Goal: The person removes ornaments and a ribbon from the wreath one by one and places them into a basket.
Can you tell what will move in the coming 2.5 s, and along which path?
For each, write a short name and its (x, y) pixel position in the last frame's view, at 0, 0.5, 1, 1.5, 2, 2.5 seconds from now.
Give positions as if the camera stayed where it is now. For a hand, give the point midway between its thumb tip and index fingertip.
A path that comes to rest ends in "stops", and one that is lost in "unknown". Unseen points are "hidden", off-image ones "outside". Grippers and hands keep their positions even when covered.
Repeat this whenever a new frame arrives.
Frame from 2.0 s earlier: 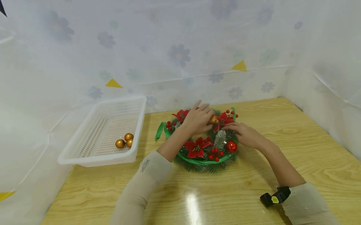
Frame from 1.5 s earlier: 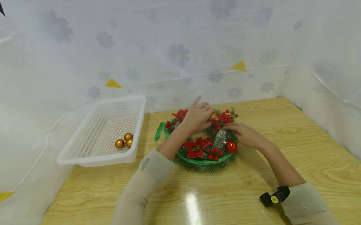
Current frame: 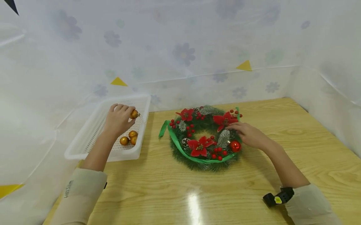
gold ball ornament: (134, 114) (126, 125) (125, 130) (128, 133) (132, 131) hidden
left hand: (136, 114) (127, 126) (126, 130) (130, 134) (130, 129) (152, 115)

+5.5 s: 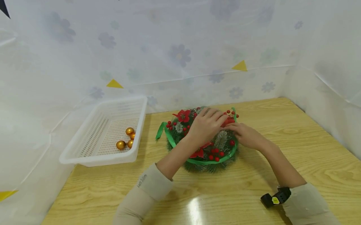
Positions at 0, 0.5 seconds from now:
red ball ornament: (227, 121) (193, 115)
left hand: (226, 120) (197, 116)

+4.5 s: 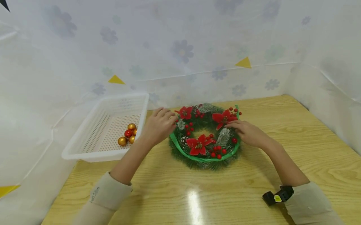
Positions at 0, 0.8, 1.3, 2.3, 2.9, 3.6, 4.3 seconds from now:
green ribbon: (189, 157) (180, 150) (176, 145) (174, 126) (173, 130) (176, 120) (172, 131)
left hand: (178, 121) (220, 157) (210, 152) (192, 143) (207, 148) (194, 129) (175, 129)
right hand: (232, 128) (232, 129) (232, 135) (222, 130) (227, 121) (229, 128) (228, 128)

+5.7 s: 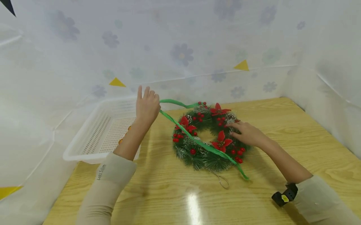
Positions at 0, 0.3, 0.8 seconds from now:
green ribbon: hidden (150, 97) (137, 83)

